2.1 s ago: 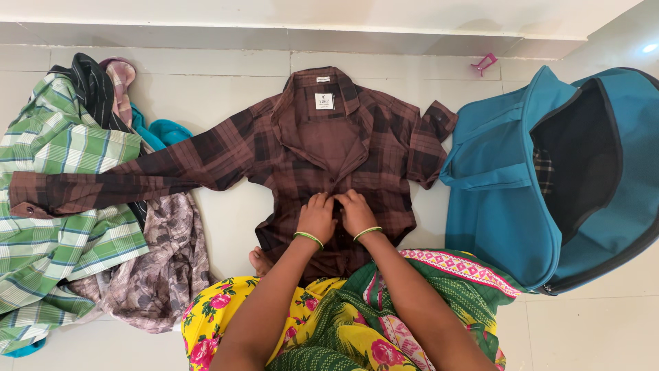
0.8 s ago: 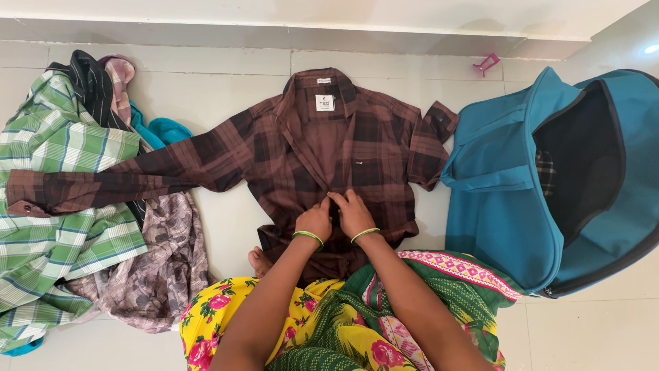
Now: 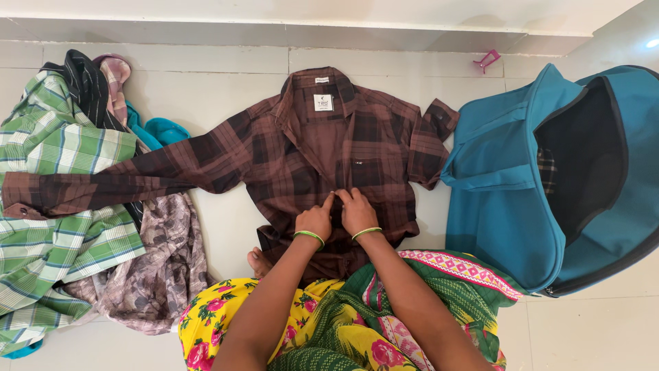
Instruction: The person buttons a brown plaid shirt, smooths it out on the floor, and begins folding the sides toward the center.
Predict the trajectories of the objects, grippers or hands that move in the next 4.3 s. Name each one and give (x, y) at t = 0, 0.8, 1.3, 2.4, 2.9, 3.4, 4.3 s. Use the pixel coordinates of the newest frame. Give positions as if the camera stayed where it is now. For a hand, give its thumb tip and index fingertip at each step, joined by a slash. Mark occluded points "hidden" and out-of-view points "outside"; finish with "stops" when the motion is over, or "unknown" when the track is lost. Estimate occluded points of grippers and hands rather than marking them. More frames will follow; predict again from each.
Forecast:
left hand: (329, 217)/(330, 190) (330, 212)/(332, 191) (329, 210)/(334, 197) (330, 199)/(332, 197) stops
right hand: (345, 208)/(338, 192) (336, 211)/(343, 198) (342, 208)/(350, 202) (357, 209)/(342, 191) (354, 195)/(358, 189) (356, 196)/(365, 183) (351, 200)/(356, 195)

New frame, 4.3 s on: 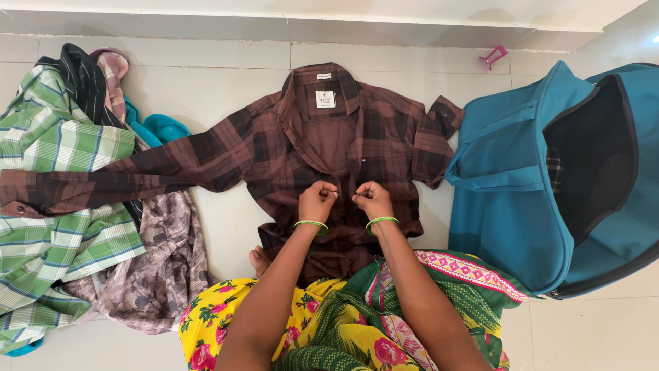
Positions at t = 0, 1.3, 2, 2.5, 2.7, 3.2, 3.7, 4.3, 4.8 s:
right hand: (353, 197)/(358, 191) (346, 197)/(350, 187) (347, 199)/(349, 188) (345, 197)/(351, 191) (343, 196)/(350, 192) (341, 201)/(348, 193) (343, 195)/(348, 190) (345, 193)/(349, 187) (342, 200)/(344, 191)

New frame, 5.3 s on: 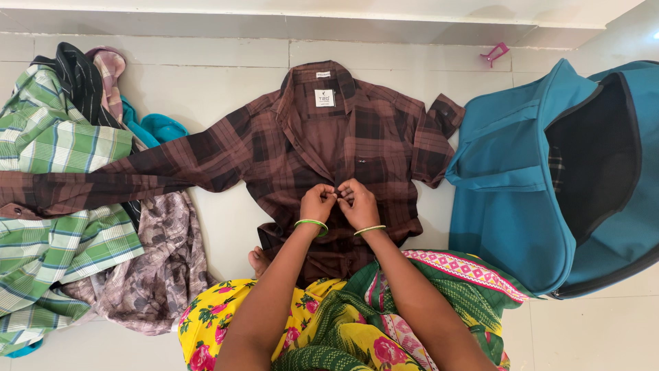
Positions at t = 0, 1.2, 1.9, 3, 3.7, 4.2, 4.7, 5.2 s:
brown plaid shirt: (333, 169) (332, 170) (332, 183) (333, 190) stops
left hand: (335, 196)/(333, 192) (333, 206)/(327, 180) (325, 199)/(319, 187) (331, 204)/(331, 195) (334, 195)/(330, 195) (333, 194)/(332, 190) stops
right hand: (340, 200)/(342, 190) (344, 201)/(340, 177) (347, 199)/(339, 183) (350, 198)/(347, 188) (352, 196)/(355, 184) (348, 195)/(353, 185) stops

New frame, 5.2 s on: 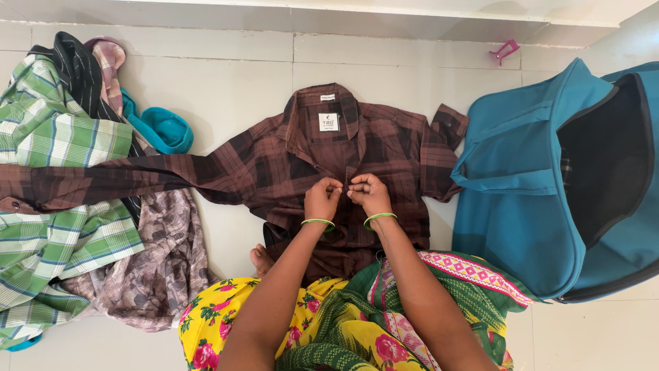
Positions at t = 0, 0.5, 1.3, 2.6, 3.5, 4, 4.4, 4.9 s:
left hand: (339, 189)/(339, 187) (340, 190)/(338, 186) (344, 189)/(337, 187) (340, 191)/(330, 181) (360, 221)/(351, 204) (363, 225)/(354, 206) stops
right hand: (349, 193)/(353, 181) (349, 190)/(352, 182) (346, 194)/(350, 185) (347, 193)/(351, 186) (353, 159)/(346, 150) (354, 144)/(347, 138) (364, 140)/(357, 132) (371, 122)/(368, 118)

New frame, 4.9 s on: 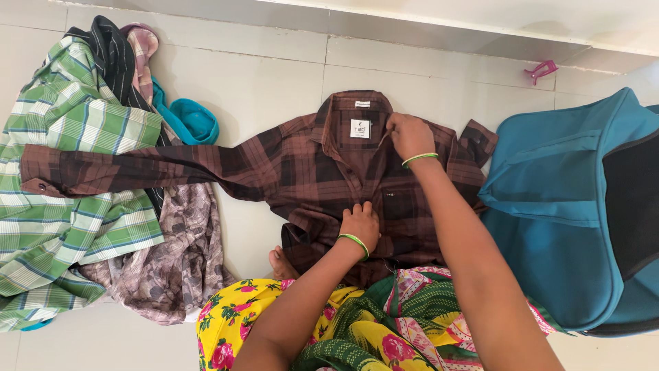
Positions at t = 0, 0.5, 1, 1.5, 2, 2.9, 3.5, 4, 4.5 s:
brown plaid shirt: (358, 193) (358, 193) (357, 198) (356, 201) stops
left hand: (378, 235)/(369, 214) (377, 232)/(368, 214) (372, 231)/(365, 221) (354, 199)/(348, 184) (350, 199)/(346, 194) (359, 193)/(358, 187) stops
right hand: (394, 131)/(392, 126) (371, 165)/(368, 154) (362, 193)/(364, 183) (357, 196)/(357, 183) (359, 201)/(364, 198) (375, 200)/(384, 190) (369, 196)/(377, 184) stops

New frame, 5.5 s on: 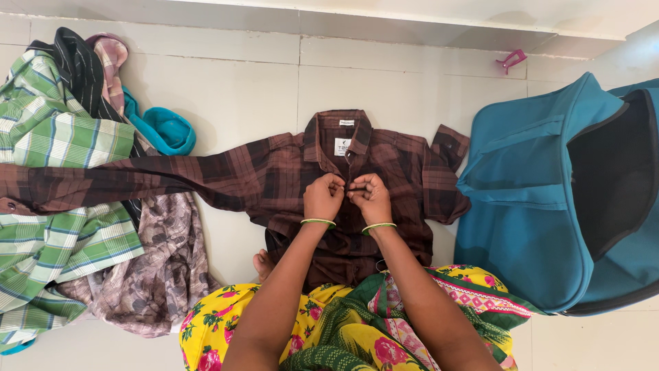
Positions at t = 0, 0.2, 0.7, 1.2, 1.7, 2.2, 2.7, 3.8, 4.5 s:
brown plaid shirt: (340, 202) (340, 202) (340, 203) (340, 202) (340, 202) (340, 202) (341, 202) (330, 196) (328, 193)
teal fabric bag: (566, 196) (566, 196) (566, 196) (566, 196) (566, 196) (566, 196) (566, 196) (566, 196) (568, 172)
left hand: (342, 187)/(341, 184) (351, 186)/(341, 187) (343, 188)/(334, 177) (341, 186)/(330, 174) (340, 186)/(331, 176) (341, 186)/(331, 175) (343, 187)/(332, 176) (315, 172)/(304, 163) (313, 174)/(304, 164)
right hand: (351, 195)/(355, 182) (351, 194)/(356, 182) (350, 193)/(354, 184) (349, 193)/(353, 185) (348, 193)/(353, 185) (348, 190)/(354, 179) (348, 188)/(355, 181) (528, 225)/(587, 206) (519, 213)/(503, 194)

